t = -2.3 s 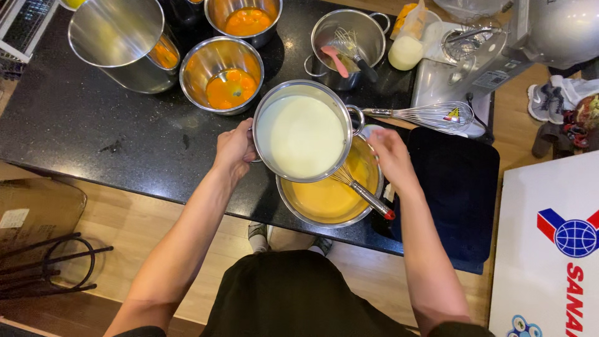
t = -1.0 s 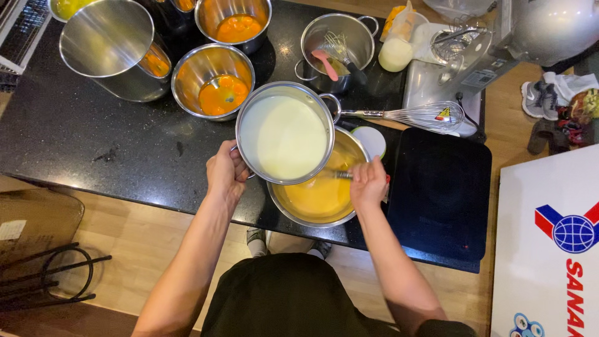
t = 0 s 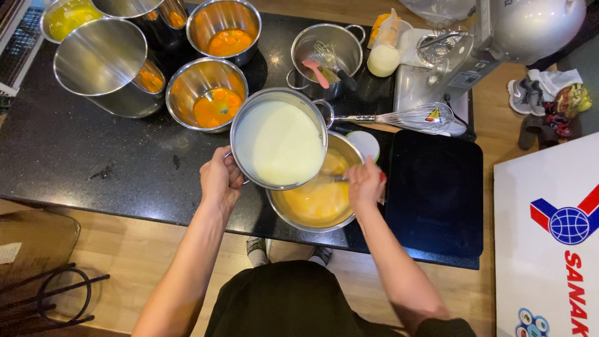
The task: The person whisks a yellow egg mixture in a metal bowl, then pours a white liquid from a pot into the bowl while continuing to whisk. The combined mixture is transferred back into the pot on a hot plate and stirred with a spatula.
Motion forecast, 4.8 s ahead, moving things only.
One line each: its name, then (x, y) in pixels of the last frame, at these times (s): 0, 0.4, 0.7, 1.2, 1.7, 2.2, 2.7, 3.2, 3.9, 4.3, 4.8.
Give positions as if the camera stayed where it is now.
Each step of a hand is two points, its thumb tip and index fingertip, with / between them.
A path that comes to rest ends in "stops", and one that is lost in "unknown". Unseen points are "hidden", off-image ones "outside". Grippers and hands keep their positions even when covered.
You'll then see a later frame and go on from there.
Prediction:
steel two-handled milk pot: (279, 139) (280, 140) (281, 142) (276, 141) (275, 142) (274, 144) (271, 143) (267, 143) (250, 138) (245, 138) (241, 137)
whisk with red-tipped handle: (341, 179) (343, 184) (352, 180) (342, 171) (360, 172) (335, 184) (357, 167) (342, 182) (350, 172) (342, 160) (324, 183)
left hand: (228, 146)/(225, 161) (228, 146)/(225, 161) (229, 147)/(226, 162) (223, 146)/(220, 162) (222, 148)/(219, 164) (222, 149)/(219, 165) (218, 150)/(216, 165) (215, 149)/(212, 164) (195, 147)/(193, 165) (190, 148)/(188, 164) (186, 146)/(185, 163)
right hand: (381, 149)/(379, 175) (377, 149)/(376, 169) (376, 147)/(378, 170) (381, 147)/(377, 168) (380, 145)/(375, 171) (368, 145)/(369, 170) (388, 148)/(379, 173) (361, 146)/(364, 167) (362, 142)/(360, 160) (370, 136)/(367, 162) (347, 144)/(349, 164)

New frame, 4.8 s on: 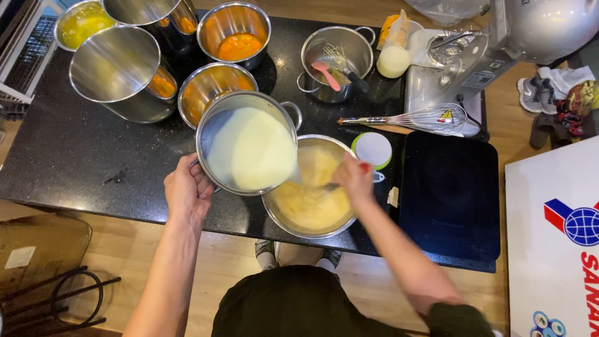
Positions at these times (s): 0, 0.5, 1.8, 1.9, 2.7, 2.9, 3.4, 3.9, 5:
steel two-handled milk pot: (247, 142) (249, 144) (255, 138) (256, 139) (251, 139) (252, 142) (251, 143) (253, 142) (258, 148)
whisk with red-tipped handle: (330, 186) (360, 179) (334, 173) (332, 191) (357, 171) (329, 191) (347, 168) (323, 190) (348, 176)
left hand: (193, 152)/(193, 170) (195, 153)/(194, 169) (205, 148)/(208, 161) (205, 146)/(209, 161) (205, 148)/(207, 168) (208, 148)/(209, 171) (211, 149)/(212, 175) (218, 151)/(219, 174) (234, 167)/(234, 185)
right hand: (353, 147)/(355, 168) (380, 151)/(379, 175) (374, 149)/(365, 169) (348, 154)/(352, 176) (362, 145)/(357, 168) (347, 150)/(347, 170) (354, 150)/(350, 170) (341, 155)/(340, 178) (346, 154)/(343, 177)

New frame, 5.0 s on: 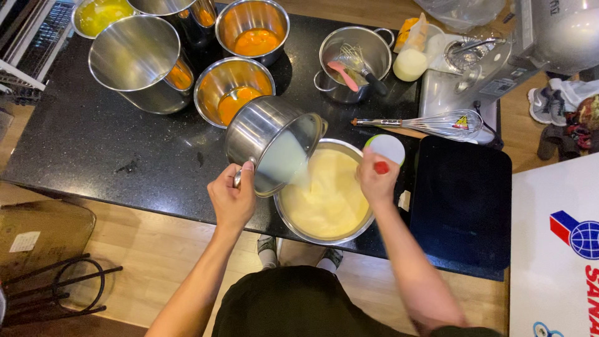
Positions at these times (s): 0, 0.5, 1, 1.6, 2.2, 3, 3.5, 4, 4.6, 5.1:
steel two-handled milk pot: (272, 145) (276, 136) (291, 135) (275, 146) (253, 157) (431, 153) (480, 175) (495, 168) stops
whisk with red-tipped handle: (358, 176) (331, 187) (359, 178) (328, 191) (318, 185) (333, 213) (344, 220) (360, 189) (356, 178) (359, 174)
left hand: (248, 163)/(247, 182) (251, 170)/(246, 187) (258, 179)/(248, 194) (250, 173)/(243, 189) (240, 162)/(236, 183) (369, 122)/(364, 131) (421, 148)/(413, 151) (367, 107)/(364, 111) (248, 182)/(256, 192) (245, 186)/(254, 196)
right hand: (358, 155)/(353, 177) (354, 154)/(351, 175) (361, 156)/(357, 175) (331, 167)/(330, 182) (348, 180)/(339, 192) (344, 211)/(334, 214) (342, 217)/(346, 230) (363, 188)/(366, 205) (373, 175)/(372, 182) (373, 173)/(369, 184)

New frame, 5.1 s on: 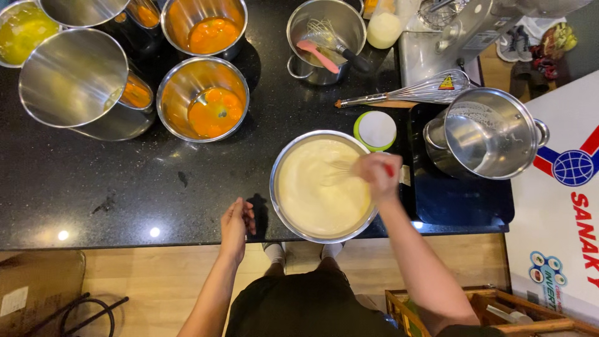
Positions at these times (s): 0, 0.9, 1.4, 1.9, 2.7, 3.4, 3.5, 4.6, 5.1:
whisk with red-tipped handle: (354, 170) (356, 191) (342, 189) (351, 167) (336, 191) (339, 187) (364, 176) (340, 197) (338, 198)
left hand: (239, 200)/(251, 209) (245, 198)/(257, 205) (245, 186)/(255, 192) (238, 187)/(248, 193) (241, 190)/(249, 196) (236, 188)/(244, 194) (234, 188)/(242, 194) (243, 189)/(250, 195) (243, 190)/(251, 196)
right hand: (367, 167)/(365, 178) (361, 176)/(367, 188) (360, 171)/(360, 176) (363, 167)/(365, 180) (346, 174)/(356, 186) (350, 174)/(355, 185) (356, 170)/(359, 182) (356, 178)/(361, 189) (352, 178)/(356, 188)

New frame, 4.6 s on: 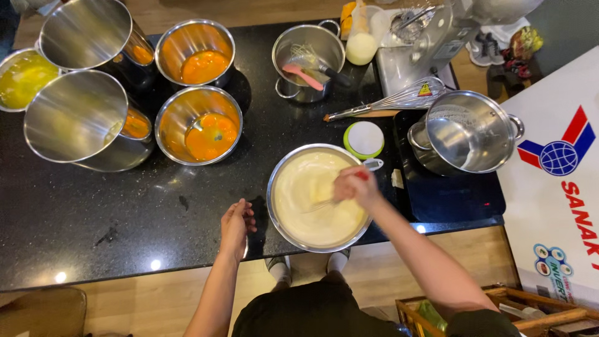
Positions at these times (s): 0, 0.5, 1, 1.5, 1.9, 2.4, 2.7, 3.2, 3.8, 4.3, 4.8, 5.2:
whisk with red-tipped handle: (335, 197) (333, 198) (332, 193) (333, 176) (331, 193) (357, 171) (355, 192) (379, 196) (384, 214) (509, 177) (523, 140) (503, 154)
left hand: (242, 202)/(249, 206) (243, 203)/(251, 208) (242, 204)/(249, 209) (237, 203)/(245, 210) (239, 200)/(246, 206) (241, 201)/(247, 208) (241, 201)/(247, 207) (250, 197)/(260, 203) (260, 181)/(266, 197) (309, 154)/(299, 156) (423, 134)/(415, 122) (419, 140)/(411, 129)
right hand: (348, 177)/(354, 187) (345, 178)/(349, 187) (345, 175)/(350, 181) (354, 166)/(353, 171) (347, 174)/(352, 182) (350, 161)/(360, 172) (354, 175)/(358, 184) (439, 184)/(436, 198) (426, 205)/(427, 220) (542, 190)/(533, 204) (539, 137)/(529, 142) (581, 150)/(533, 147)

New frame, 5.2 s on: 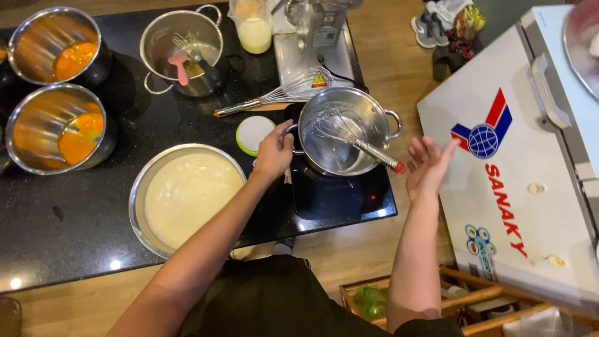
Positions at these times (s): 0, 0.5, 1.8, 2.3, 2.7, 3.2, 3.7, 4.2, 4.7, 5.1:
steel two-handled milk pot: (343, 132) (346, 137) (317, 147) stops
pink silicone spatula: (180, 68) (180, 68) (179, 81) (167, 87) (187, 68) (223, 78) (219, 90) (193, 80) (195, 95) (186, 83)
left hand: (290, 137)/(289, 124) (285, 168)/(285, 174) (182, 87)/(199, 107) (171, 120)/(187, 130) (111, 163)/(127, 163) (61, 219)/(87, 218) (83, 212)/(104, 214) (85, 219)/(105, 221) (98, 217)/(117, 220) (125, 209)/(139, 214)
right hand: (455, 146)/(423, 140) (423, 133)/(390, 148) (309, 164)/(306, 170) (178, 103)/(177, 120) (195, 95)/(207, 92) (233, 86)/(251, 81) (223, 109)/(239, 119) (202, 91)/(208, 104) (208, 114)/(214, 122) (196, 92)/(205, 110)

